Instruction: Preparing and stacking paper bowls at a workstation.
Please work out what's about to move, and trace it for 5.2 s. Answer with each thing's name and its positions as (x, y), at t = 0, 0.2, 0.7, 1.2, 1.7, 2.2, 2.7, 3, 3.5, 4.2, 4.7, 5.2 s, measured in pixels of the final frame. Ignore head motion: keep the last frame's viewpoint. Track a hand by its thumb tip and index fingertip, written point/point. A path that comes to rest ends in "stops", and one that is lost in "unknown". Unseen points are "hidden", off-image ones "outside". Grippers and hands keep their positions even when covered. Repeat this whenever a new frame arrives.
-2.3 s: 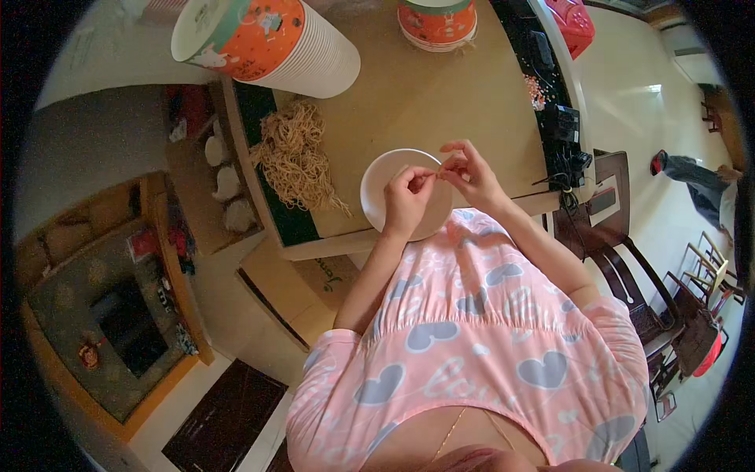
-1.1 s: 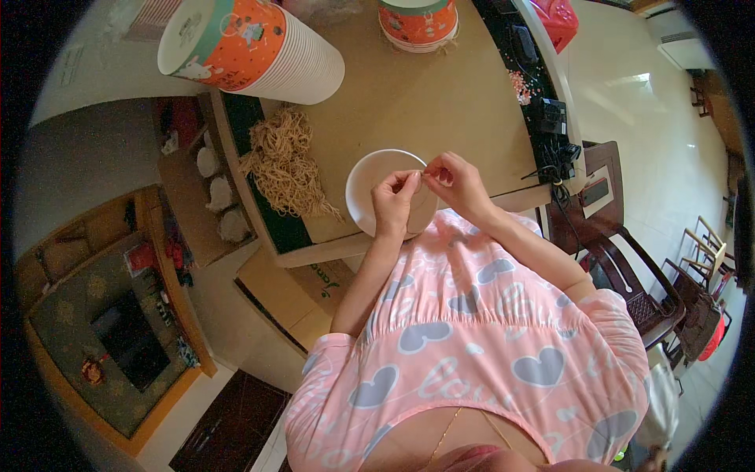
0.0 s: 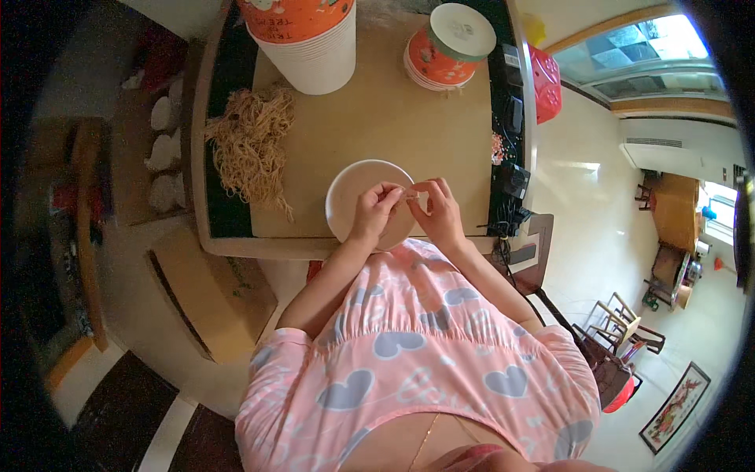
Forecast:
orange paper bucket with white interior: (370, 205) (371, 203) (370, 204) (370, 204) (370, 205) (371, 205) (375, 208) (374, 210) (372, 213) (419, 162) (410, 164) (387, 140)
piece of tan twine: (407, 191) (409, 192) (411, 194) (404, 199) (404, 198) (407, 199) (398, 205) (400, 214) (417, 224) (399, 201) (430, 205) (383, 188)
left hand: (398, 188)/(402, 190) (403, 190)/(405, 192) (403, 194)/(403, 194) (394, 197)/(396, 198) (394, 200)/(394, 197) (397, 200)/(399, 194) (382, 213)/(380, 209) (392, 217)/(390, 214) (411, 243)/(407, 243) (371, 166)/(382, 166) (420, 215)/(422, 201) (370, 184)/(372, 176)
right hand: (413, 202)/(415, 190) (413, 200)/(415, 192) (413, 200)/(414, 195) (412, 199)/(414, 197) (412, 201)/(415, 197) (411, 201)/(412, 199) (417, 200)/(417, 191) (408, 212)/(407, 206) (415, 202)/(416, 197) (417, 181)/(410, 169) (514, 197)/(514, 181) (637, 235)/(644, 218)

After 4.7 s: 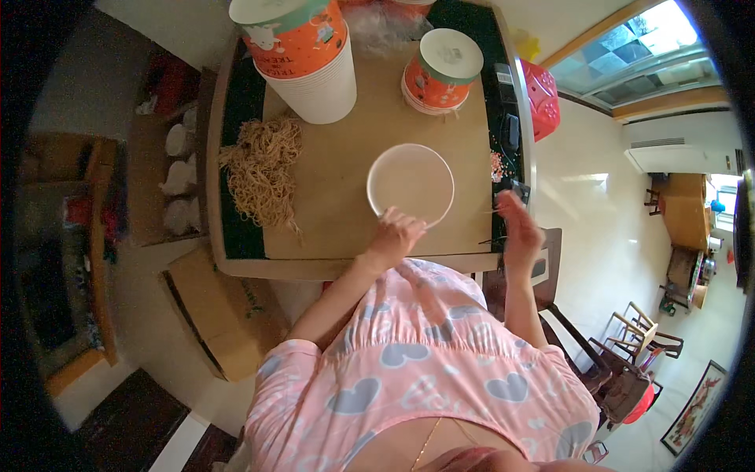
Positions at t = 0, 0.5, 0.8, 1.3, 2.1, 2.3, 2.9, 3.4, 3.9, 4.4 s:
orange paper bucket with white interior: (410, 186) (387, 165) (371, 168) (379, 158) (370, 165) stops
piece of tan twine: (429, 224) (384, 210) (408, 201) (384, 201) (358, 155) (369, 218) (386, 174) (389, 184) (404, 178) (403, 178)
left hand: (423, 235)/(424, 222) (373, 208)/(375, 200) (344, 212)/(345, 203) (348, 178)/(335, 164) (327, 167)/(324, 143) (337, 154)/(331, 133) (372, 177)/(370, 173) (382, 181)/(383, 174) (396, 178)/(392, 173) (397, 182)/(399, 174)
right hand: (510, 211)/(508, 196) (627, 232)/(634, 214) (458, 218)/(454, 204) (399, 213)/(398, 212) (489, 220)/(489, 225) (413, 282)/(408, 267) (400, 181)/(400, 176) (395, 184)/(396, 182) (412, 176)/(413, 171) (411, 177)/(415, 172)

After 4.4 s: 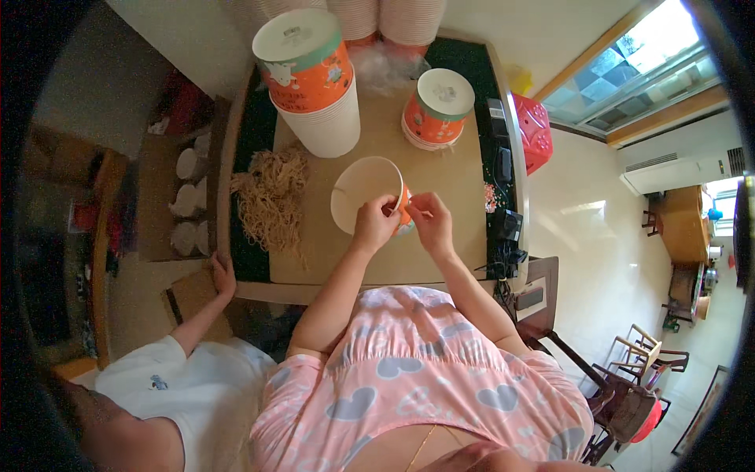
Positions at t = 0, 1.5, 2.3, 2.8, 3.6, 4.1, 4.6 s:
left hand: (397, 211)/(399, 203) (400, 200)/(401, 193) (393, 202)/(395, 189) (393, 200)/(394, 190) (397, 203)/(399, 204) (395, 210)/(395, 211) (385, 212)/(384, 212)
right hand: (410, 206)/(413, 202) (410, 197)/(410, 198) (402, 199)/(406, 196) (404, 200)/(407, 197) (421, 213)/(421, 208) (416, 223)/(410, 213) (414, 219)/(424, 220)

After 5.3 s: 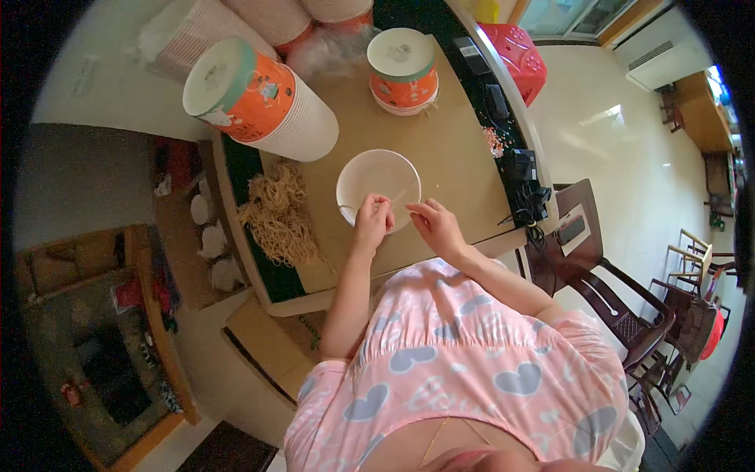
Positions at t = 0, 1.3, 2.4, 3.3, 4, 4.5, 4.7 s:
piece of tan twine: (399, 197) (417, 195) (416, 180) (421, 192) (420, 194) (421, 188) (419, 186)
left hand: (386, 202)/(387, 202) (409, 169)/(405, 173) (402, 175)/(401, 172) (410, 183)/(410, 175) (416, 186)/(411, 198) (417, 184)/(418, 185) (413, 183)/(414, 183)
right hand: (415, 218)/(410, 208) (423, 209)/(422, 203) (426, 200)/(427, 195) (431, 200)/(433, 195) (429, 202)/(428, 198) (427, 199)/(426, 194) (427, 195)/(424, 190)

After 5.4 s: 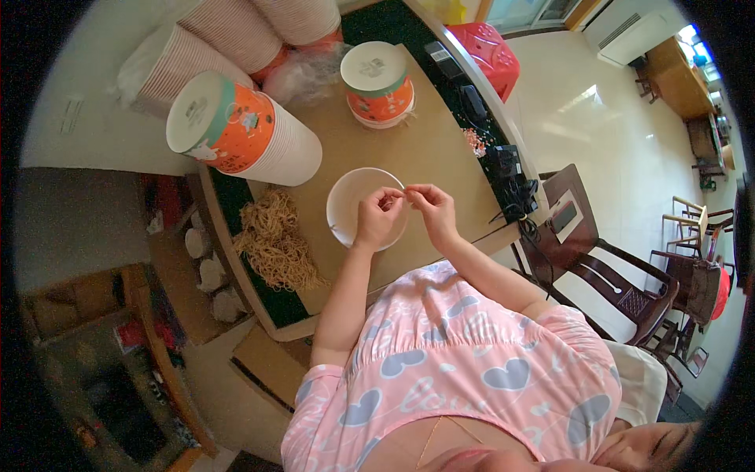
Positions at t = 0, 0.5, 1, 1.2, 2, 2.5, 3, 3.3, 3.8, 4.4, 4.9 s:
left hand: (399, 198)/(400, 197) (400, 200)/(400, 198) (400, 198)/(400, 197) (400, 198)/(400, 197) (400, 199)/(399, 198) (396, 201)/(398, 201) (400, 201)/(401, 202) (401, 199)/(403, 199) (398, 201)/(399, 199) (383, 198)/(385, 197) (387, 196)/(387, 197)
right hand: (411, 193)/(409, 191) (408, 192)/(410, 187) (409, 193)/(415, 177) (409, 201)/(411, 176) (408, 199)/(409, 179) (413, 203)/(413, 198) (411, 202)/(412, 198) (413, 198)/(413, 197) (406, 200)/(404, 188) (395, 205)/(397, 192) (399, 204)/(399, 199)

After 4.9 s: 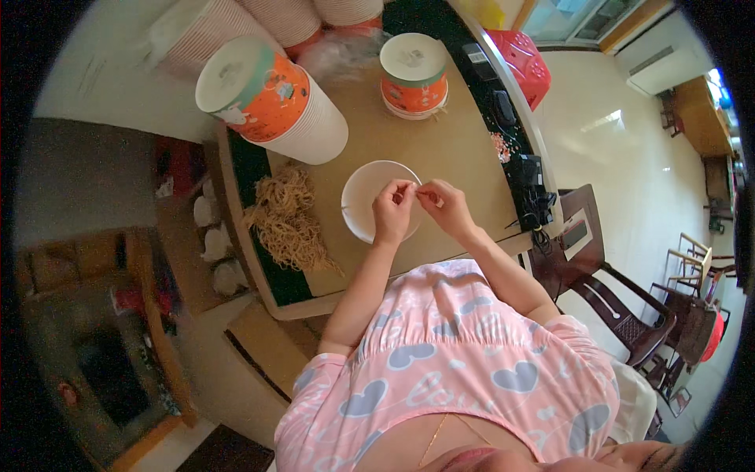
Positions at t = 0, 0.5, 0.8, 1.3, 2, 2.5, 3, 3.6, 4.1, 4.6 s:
orange paper bucket with white interior: (382, 203) (387, 202) (395, 211) (409, 210) (421, 228) (397, 40) (419, 60) (407, 68) stops
piece of tan twine: (416, 190) (436, 202) (439, 199) (425, 185) hidden hidden hidden hidden hidden hidden
left hand: (411, 187)/(411, 189) (436, 210)/(431, 211) (438, 209)/(434, 210) (404, 199)/(407, 191) (381, 230)/(388, 232) (352, 83)/(334, 44) (388, 115)/(384, 78) (356, 98)/(356, 77) (252, 92)/(241, 83) (257, 89)/(245, 89)
right hand: (422, 197)/(422, 192) (436, 197)/(432, 190) (438, 195)/(437, 183) (434, 176)/(432, 170) (440, 203)/(443, 208) (466, 50)/(448, 16) (472, 59)/(461, 31) (403, 77)/(389, 61) (371, 105)/(350, 96) (350, 120)/(321, 111)

